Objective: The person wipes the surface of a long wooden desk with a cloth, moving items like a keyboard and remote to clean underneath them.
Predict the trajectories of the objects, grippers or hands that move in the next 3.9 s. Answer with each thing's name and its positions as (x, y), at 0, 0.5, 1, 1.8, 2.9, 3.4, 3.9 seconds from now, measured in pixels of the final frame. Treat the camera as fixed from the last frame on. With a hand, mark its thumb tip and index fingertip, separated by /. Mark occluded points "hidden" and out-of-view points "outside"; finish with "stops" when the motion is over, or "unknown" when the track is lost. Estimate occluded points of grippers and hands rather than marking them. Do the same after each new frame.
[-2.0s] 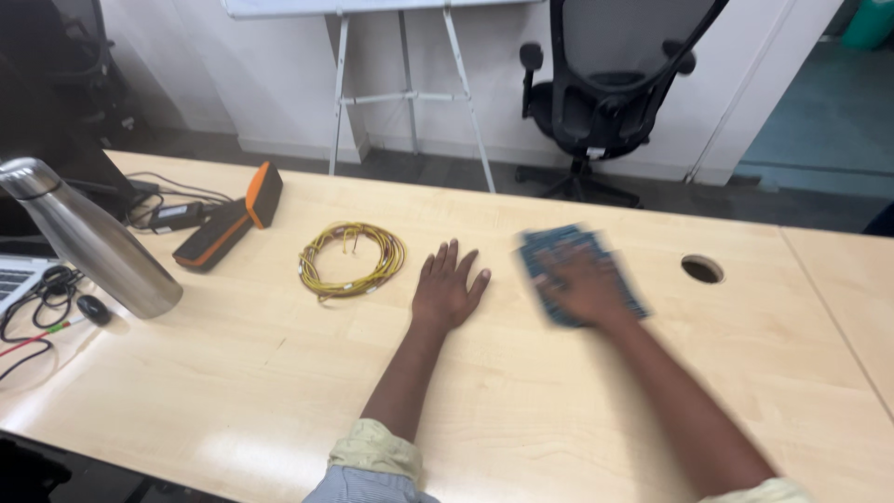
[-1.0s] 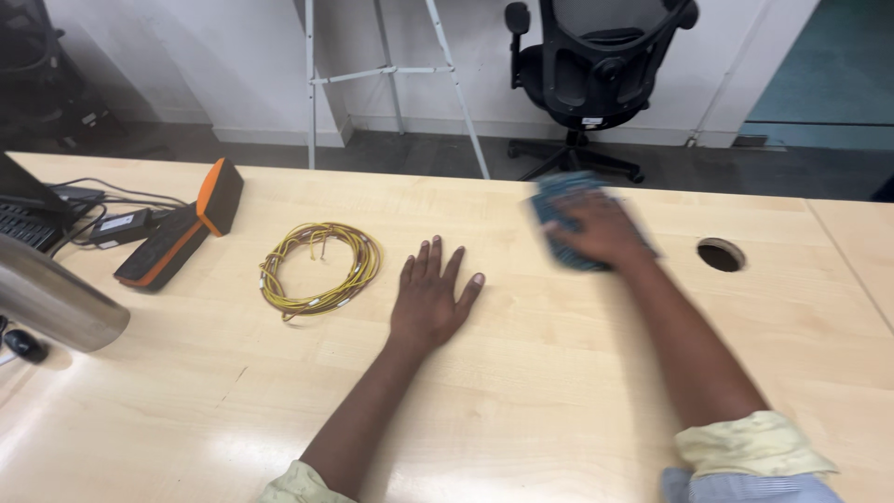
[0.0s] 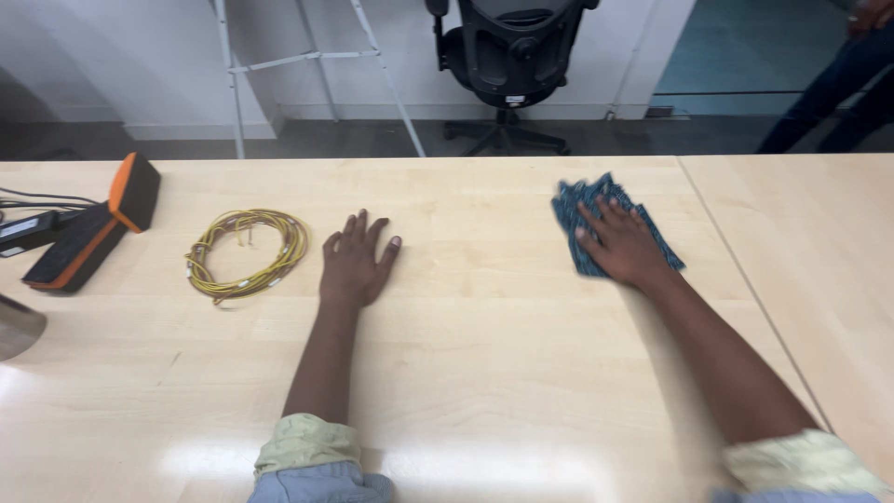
blue patterned cloth: (612, 229) (644, 289) (624, 303) (675, 425) (421, 498) (211, 500) (166, 482)
left hand: (397, 241)/(382, 218) (416, 240)/(400, 221) (548, 295)/(513, 257) (493, 331)/(471, 292) (430, 451)/(417, 390) (277, 488)/(254, 437) (217, 479)/(207, 425)
right hand: (587, 235)/(594, 206) (609, 301)/(609, 262) (580, 316)/(581, 273) (631, 452)/(620, 383) (433, 458)/(424, 428) (449, 399)/(445, 382) (444, 413)/(444, 378)

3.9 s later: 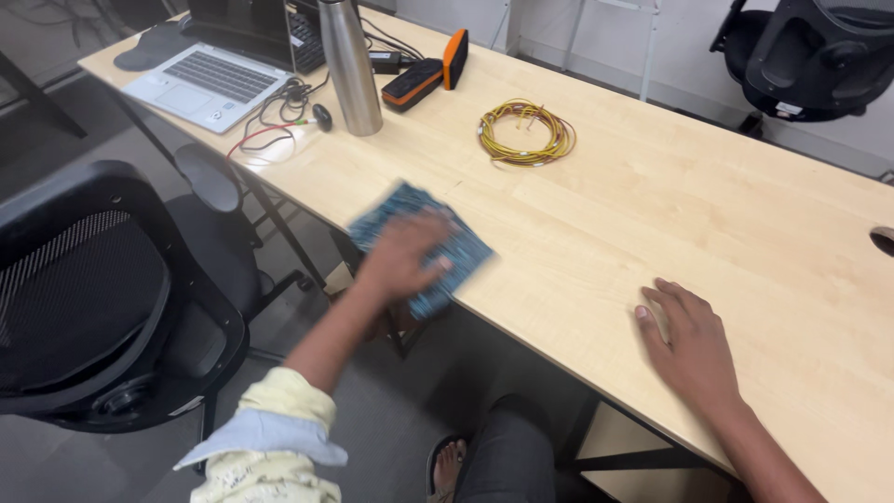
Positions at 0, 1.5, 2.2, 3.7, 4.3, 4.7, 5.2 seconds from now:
blue patterned cloth: (420, 249) (715, 356) outside outside outside outside hidden
left hand: (449, 266)/(455, 228) (681, 271)/(685, 254) (705, 349)/(716, 293) outside outside outside outside
right hand: (641, 313)/(648, 292) (655, 345)/(668, 303) (842, 499)/(843, 457) outside outside outside outside

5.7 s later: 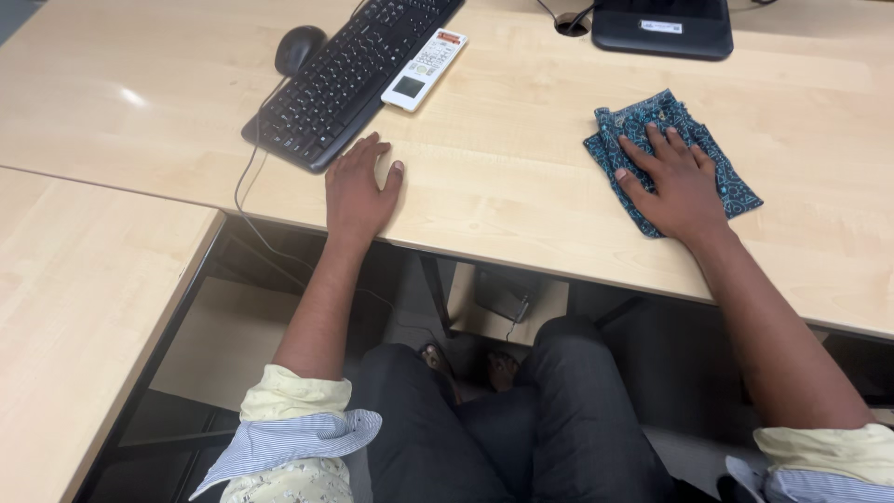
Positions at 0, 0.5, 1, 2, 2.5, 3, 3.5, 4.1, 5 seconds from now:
blue patterned cloth: (669, 162) (667, 161) (660, 167) (622, 146) (624, 160) (593, 153) (550, 88) (541, 31) (526, 78)
white remote control: (425, 68) (425, 68) (425, 68) (425, 68) (425, 68) (425, 68) (425, 62) (416, 49) (405, 55)
left hand: (398, 166)/(386, 148) (410, 172)/(389, 153) (522, 171)/(501, 133) (538, 200)/(503, 152) (536, 199)/(501, 153) (502, 151)/(491, 120) (491, 64)/(475, 55) (492, 63)/(466, 52) (488, 49)/(451, 37)
right hand: (618, 177)/(622, 142) (616, 171)/(621, 137) (607, 174)/(613, 136) (571, 162)/(578, 123) (574, 180)/(579, 138) (546, 182)/(544, 140) (507, 106)/(512, 71) (497, 35)/(513, 9) (485, 101)/(487, 69)

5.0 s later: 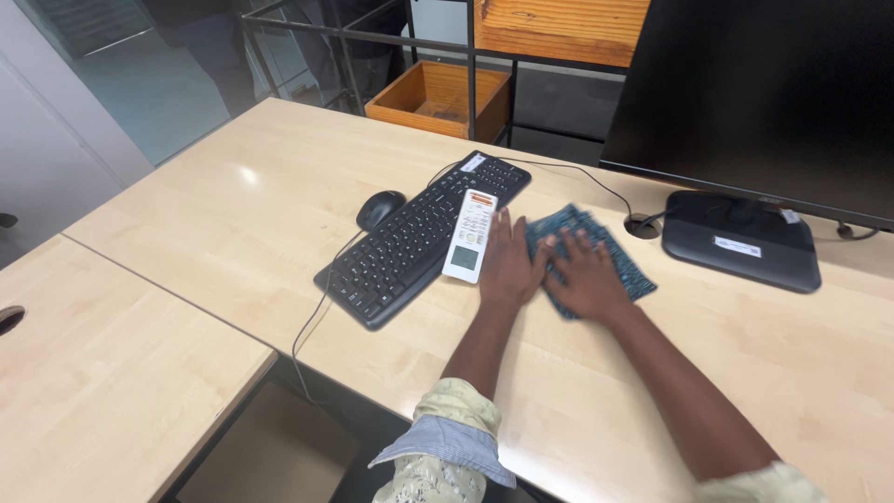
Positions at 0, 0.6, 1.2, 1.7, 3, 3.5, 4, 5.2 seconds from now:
blue patterned cloth: (587, 260) (650, 288) (612, 301) (573, 303) (582, 466) (569, 454) (639, 460) (677, 447)
white remote control: (471, 235) (463, 238) (448, 230) (418, 231) (423, 228) (439, 239) stops
left hand: (552, 237)/(518, 215) (546, 236)/(521, 223) (455, 250)/(467, 225) (460, 254)/(456, 236) (460, 244)/(449, 234) (502, 276)/(499, 251) (641, 492)/(648, 426) outside/(695, 428)
right hand: (543, 275)/(549, 242) (596, 298)/(603, 260) (558, 309)/(569, 271) (524, 323)/(525, 280) outside/(522, 479) outside/(508, 456) (791, 345)/(787, 334) (811, 345)/(800, 343)

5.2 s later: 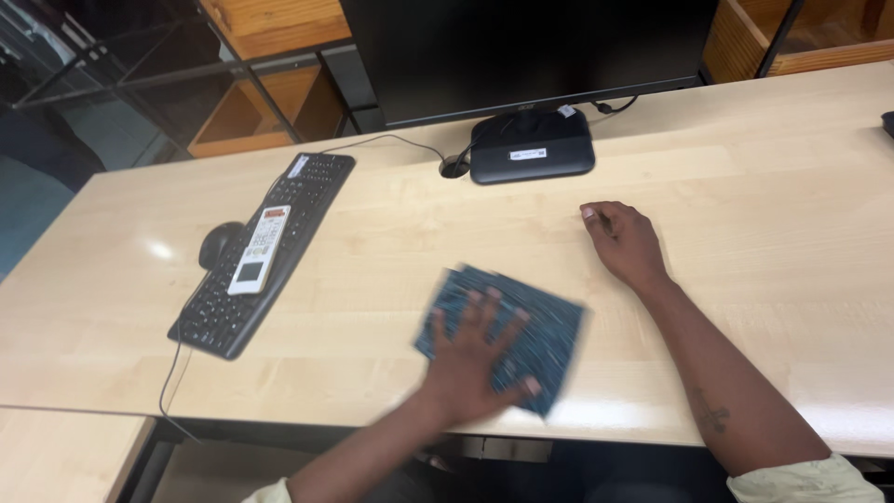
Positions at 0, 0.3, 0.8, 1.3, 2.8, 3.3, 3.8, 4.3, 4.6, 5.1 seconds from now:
blue patterned cloth: (503, 335) (562, 303) (557, 253) (552, 221) (699, 216) (723, 245) (702, 314) (658, 386) (699, 386) (817, 360)
left hand: (534, 386)/(518, 314) (601, 351)/(584, 279) (591, 282)/(575, 226) (596, 252)/(569, 199) (622, 259)/(575, 216) (591, 243)/(573, 221) (578, 232)/(572, 232) (572, 230)/(561, 227) (576, 240)/(571, 226) (599, 257)/(565, 217)
right hand: (586, 212)/(586, 212) (596, 204)/(592, 204) (629, 183)/(606, 194) (646, 179)/(636, 180) (637, 220)/(637, 187) (657, 262)/(651, 222) (648, 351)/(616, 310) (617, 450)/(574, 398) (665, 452)/(617, 410) (759, 390)/(717, 343)

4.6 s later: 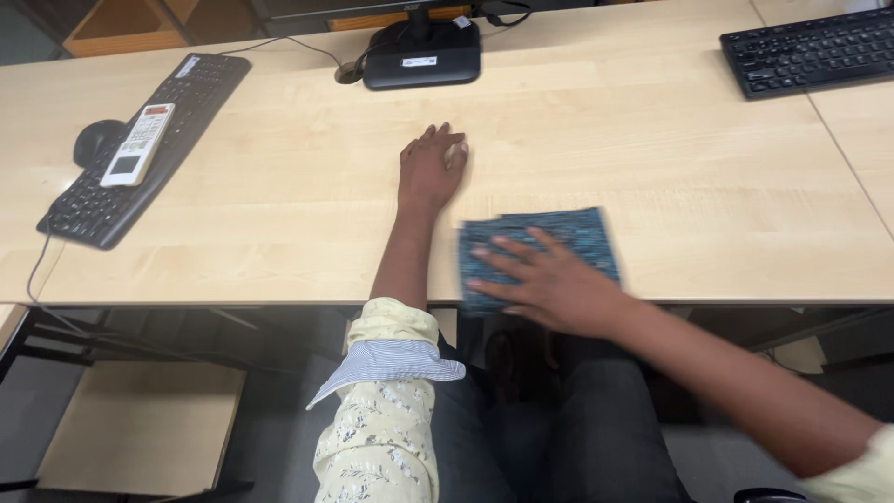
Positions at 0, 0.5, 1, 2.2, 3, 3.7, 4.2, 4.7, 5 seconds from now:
blue patterned cloth: (539, 261) (633, 240) (585, 146) (590, 112) (538, 65) (633, 47) (656, 49) (615, 50) (589, 46)
left hand: (463, 148)/(463, 137) (484, 164)/(459, 129) (487, 171)/(459, 134) (518, 99)/(508, 90) (524, 72)/(509, 81) (529, 81)/(514, 85) (529, 79)/(513, 83) stops
right hand: (511, 316)/(473, 283) (589, 266)/(566, 233) (536, 160)/(532, 131) (536, 127)/(533, 96) (493, 69)/(494, 42) (579, 45)/(596, 21) (608, 49)/(623, 26) (571, 64)/(570, 43) (540, 61)/(539, 36)

